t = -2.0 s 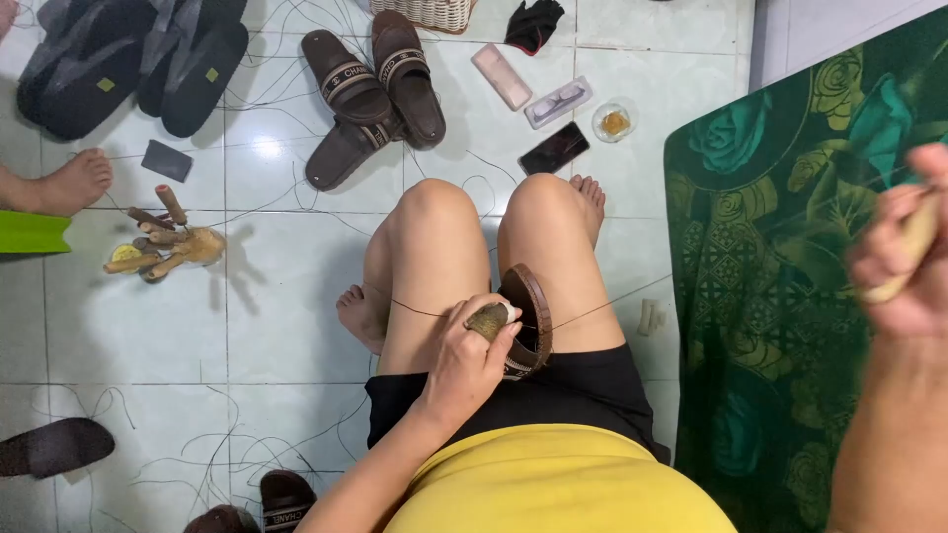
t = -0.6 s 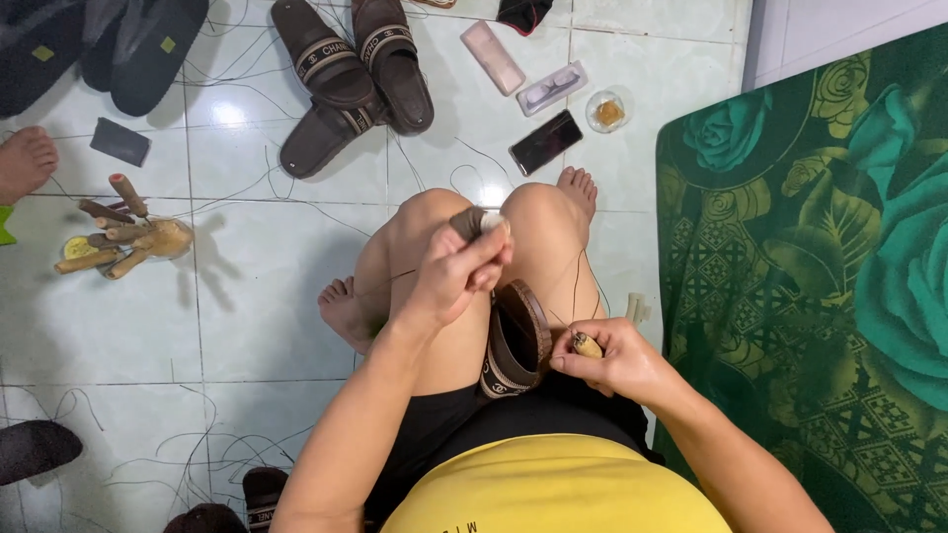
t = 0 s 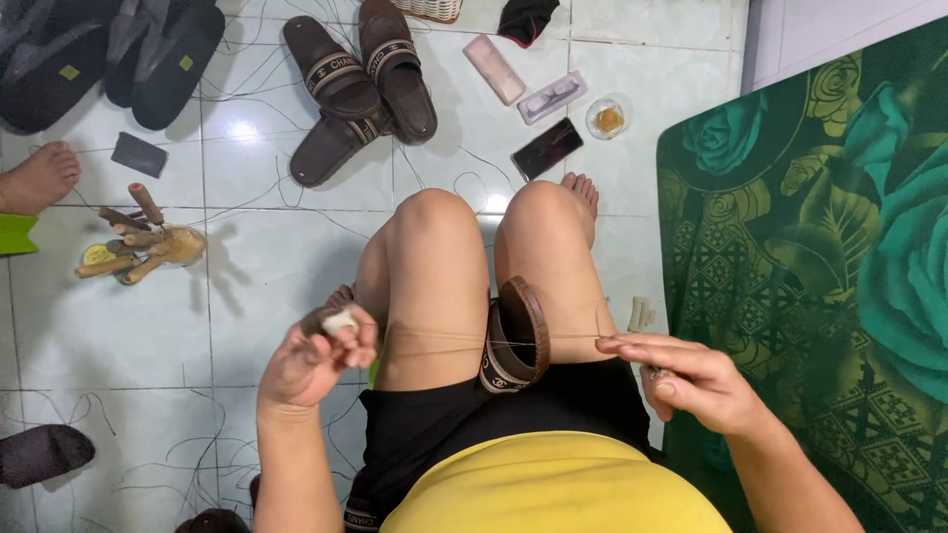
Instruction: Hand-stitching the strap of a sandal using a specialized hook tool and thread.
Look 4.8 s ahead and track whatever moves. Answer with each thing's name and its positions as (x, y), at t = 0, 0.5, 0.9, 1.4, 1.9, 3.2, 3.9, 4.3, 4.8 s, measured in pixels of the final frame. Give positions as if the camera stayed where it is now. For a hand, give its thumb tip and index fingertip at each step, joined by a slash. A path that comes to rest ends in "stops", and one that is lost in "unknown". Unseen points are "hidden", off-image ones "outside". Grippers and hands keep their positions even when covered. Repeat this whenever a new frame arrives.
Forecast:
brown slide sandal: (515, 335) (515, 335) (520, 336) (527, 333) (528, 324) (543, 308) (542, 312) (539, 311) (532, 303)
wooden-handled hook tool: (655, 373) hidden hidden hidden hidden (595, 327) (609, 335) (617, 339) (591, 371)
dark stitching thread: (474, 339) (465, 333) (512, 334) (521, 328) (521, 328) (449, 323) (577, 327) (463, 317) (459, 313)
left hand: (322, 341)/(350, 345) (389, 296)/(363, 267) (538, 315)/(508, 305) (555, 303)/(522, 294) (560, 297)/(519, 293) (552, 343)/(550, 344) (529, 307)/(530, 293) (535, 336)/(533, 330) (545, 338)/(534, 350)
right hand: (656, 384)/(622, 352) (583, 359)/(560, 335) (594, 350)/(562, 333) (636, 352)/(573, 321) (588, 332)/(566, 317) (590, 327)/(569, 318) (664, 359)/(633, 324) (583, 342)/(583, 327) (572, 361)/(575, 371)

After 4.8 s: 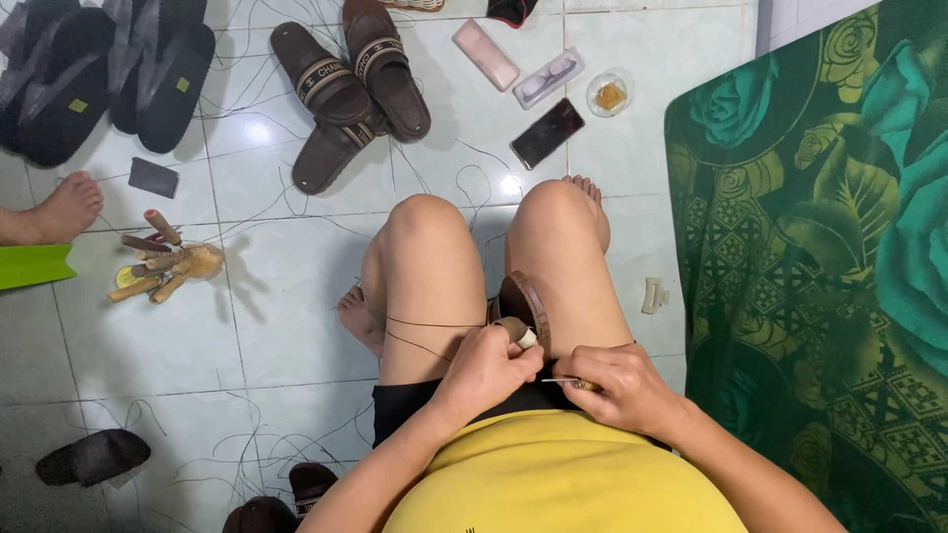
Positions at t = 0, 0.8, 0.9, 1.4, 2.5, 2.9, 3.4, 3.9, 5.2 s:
wooden-handled hook tool: (579, 383) (837, 297) (886, 281) (578, 328) hidden hidden hidden hidden (618, 342)
dark stitching thread: (452, 327) (583, 320) (584, 322) (543, 308) (458, 326) (507, 326) (509, 321) (412, 308) (554, 329)
left hand: (536, 349)/(527, 359) (519, 329)/(516, 321) (522, 332)/(517, 327) (469, 274)/(477, 284) (314, 298)/(300, 301) (527, 305)/(510, 292) (537, 302)/(505, 300) (534, 317)/(508, 315) (510, 322)/(509, 312)
right hand: (560, 374)/(563, 384) (897, 245)/(881, 217) (742, 288)/(742, 254) (558, 334)/(556, 326) (583, 345)/(553, 325) (581, 340)/(551, 321) (595, 333)/(554, 315) (568, 333)/(547, 317) (630, 362)/(608, 326)

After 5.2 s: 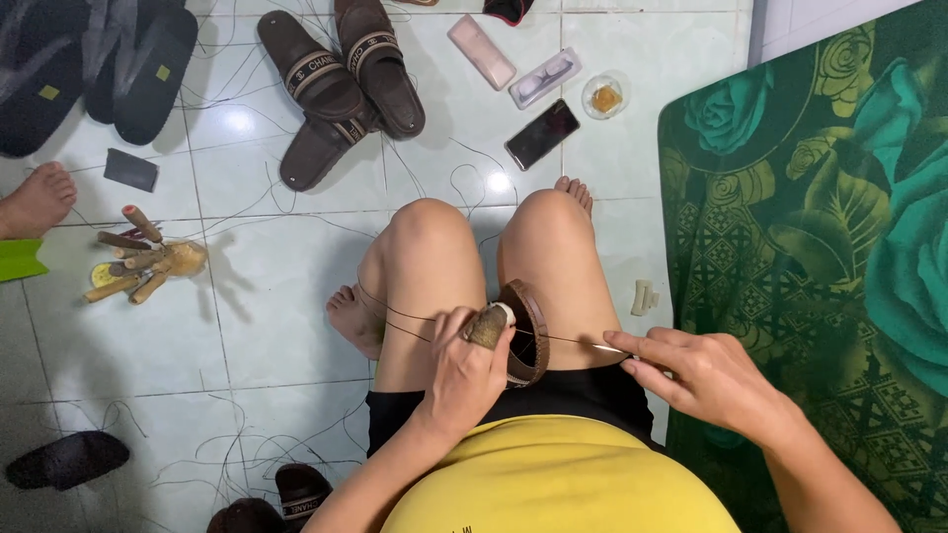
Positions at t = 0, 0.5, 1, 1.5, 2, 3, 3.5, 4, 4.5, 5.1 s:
wooden-handled hook tool: (619, 351) (590, 369) (553, 357) (887, 281) (576, 325) (629, 345) hidden hidden hidden hidden
dark stitching thread: (555, 338) (438, 324) (433, 324) (575, 325) (564, 302) (463, 329) (462, 331) (510, 329) (510, 329) (406, 323)
left hand: (511, 330)/(511, 320) (544, 351)/(508, 370) (520, 342)/(516, 364) (513, 336)/(511, 330) (468, 267)/(475, 278) (303, 305)/(342, 318) (322, 305)/(297, 296) (528, 315)/(498, 306) (539, 306)/(499, 306) (528, 325)/(502, 328)
right hand: (630, 371)/(608, 335) (557, 378)/(561, 370) (565, 374)/(553, 355) (893, 238)/(917, 199) (559, 332)/(556, 328) (619, 350)/(592, 323) (580, 349)/(549, 326) (584, 343)/(556, 327) (584, 335)/(552, 321) (570, 334)/(549, 323)

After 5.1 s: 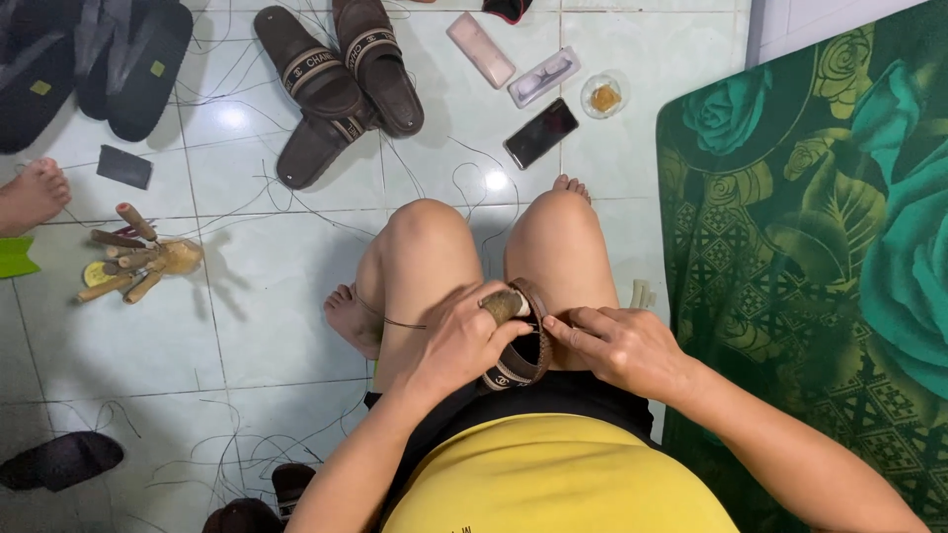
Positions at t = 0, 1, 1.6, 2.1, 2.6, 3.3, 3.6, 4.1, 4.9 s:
brown slide sandal: (523, 338) (527, 333) (524, 332) (522, 331) (521, 344) (521, 345) (521, 345) (521, 345) (540, 374)
wooden-handled hook tool: hidden hidden (599, 345) (556, 353) (829, 268) (582, 308) (601, 309) (583, 302) (602, 344)
dark stitching thread: (407, 324) (424, 339) (437, 335) (425, 333) (589, 308) (537, 296) (415, 292) (404, 286) (345, 460)
left hand: (529, 327)/(504, 329) (532, 342)/(532, 334) (526, 358)/(524, 349) (521, 344)/(518, 361) (504, 333)/(508, 334) (483, 312)/(488, 314) (506, 210)/(512, 222) (490, 186)/(499, 194) (476, 400)/(476, 403)
right hand: (572, 336)/(550, 325) (604, 347)/(573, 334) (567, 349)/(563, 340) (567, 366)/(571, 363) (857, 209)/(835, 195) (566, 314)/(562, 311) (568, 331)/(563, 331) (549, 321)/(542, 318) (574, 350)/(571, 310)

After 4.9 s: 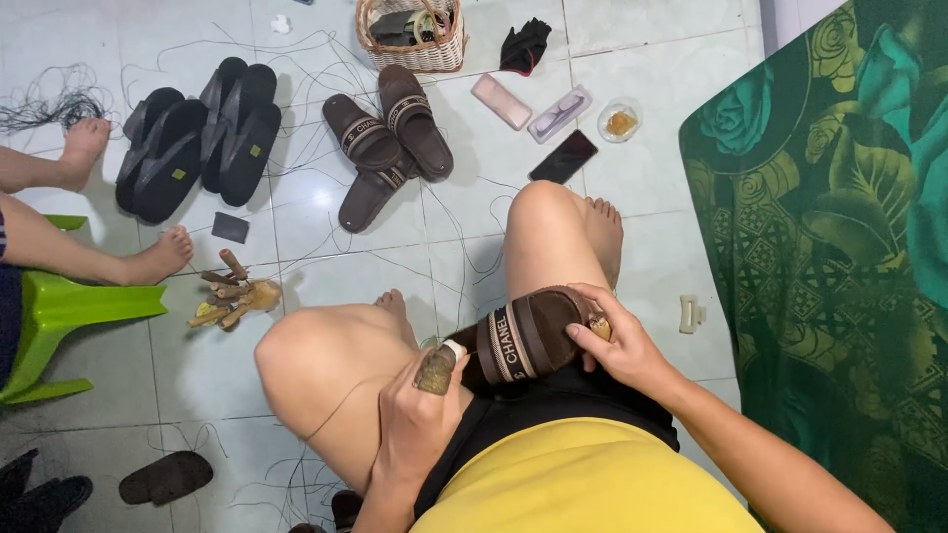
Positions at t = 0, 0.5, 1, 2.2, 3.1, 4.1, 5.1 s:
brown slide sandal: (521, 339) (502, 337) (502, 338) (485, 351) (485, 351) (499, 349) (488, 341)
wooden-handled hook tool: (597, 323) (562, 328) (587, 349) (572, 337) (574, 357) hidden hidden
dark stitching thread: (344, 403) (460, 389) (511, 346) (403, 393) (433, 349) (398, 352) (398, 352)
left hand: (458, 357)/(456, 358) (446, 401)/(439, 389) (505, 370)/(486, 356) (512, 229)/(520, 241) (281, 358)/(271, 367) (520, 329)/(507, 313) (528, 315)/(523, 298)
right hand: (569, 329)/(565, 293) (534, 340)/(529, 318) (549, 356)/(552, 362) (543, 325)/(552, 341) (569, 369)/(544, 330) (565, 347)/(532, 333) (567, 341)/(538, 331)

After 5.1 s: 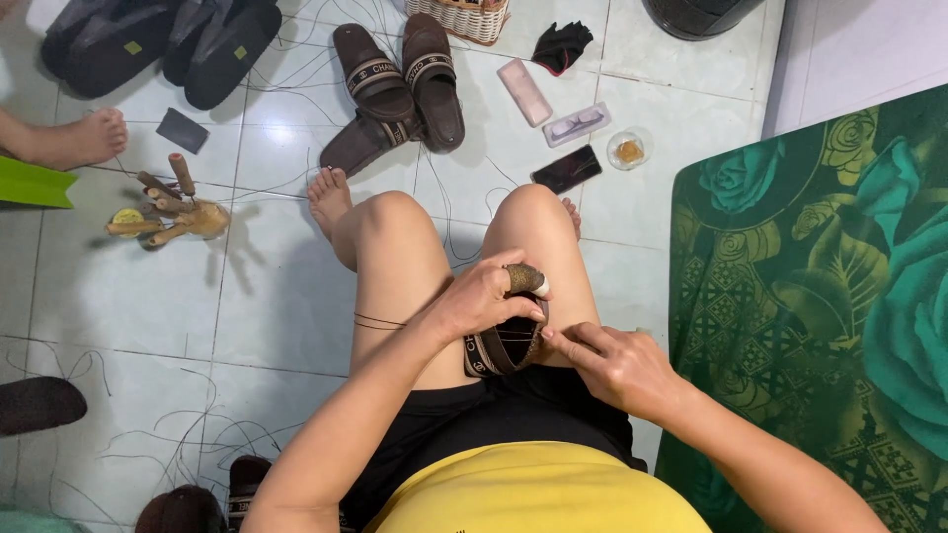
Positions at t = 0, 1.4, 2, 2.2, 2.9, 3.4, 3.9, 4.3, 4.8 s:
brown slide sandal: (505, 335) (521, 324) (515, 325) (513, 323) (514, 324) (518, 325) (505, 333) stops
wooden-handled hook tool: hidden hidden (604, 366) (598, 374) hidden hidden (580, 331) (581, 328) (636, 370)
dark stitching thread: (385, 321) (409, 335) (432, 331) (430, 329) (421, 327) (574, 336) (395, 310) (398, 290) (432, 314)
left hand: (550, 318)/(543, 298) (522, 353)/(520, 335) (524, 365)/(522, 354) (532, 367)/(526, 363) (513, 354)/(515, 373) (503, 348)/(512, 345) (508, 254)/(510, 265) (535, 224)/(538, 236) (270, 285)/(293, 293)
right hand: (577, 352)/(551, 336) (577, 357)/(554, 341) (574, 363)/(573, 353) (565, 371)/(567, 369) (591, 362)/(572, 350) (720, 315)/(743, 267) (547, 337)/(552, 335) (551, 344)/(554, 344) (632, 381)/(606, 347)

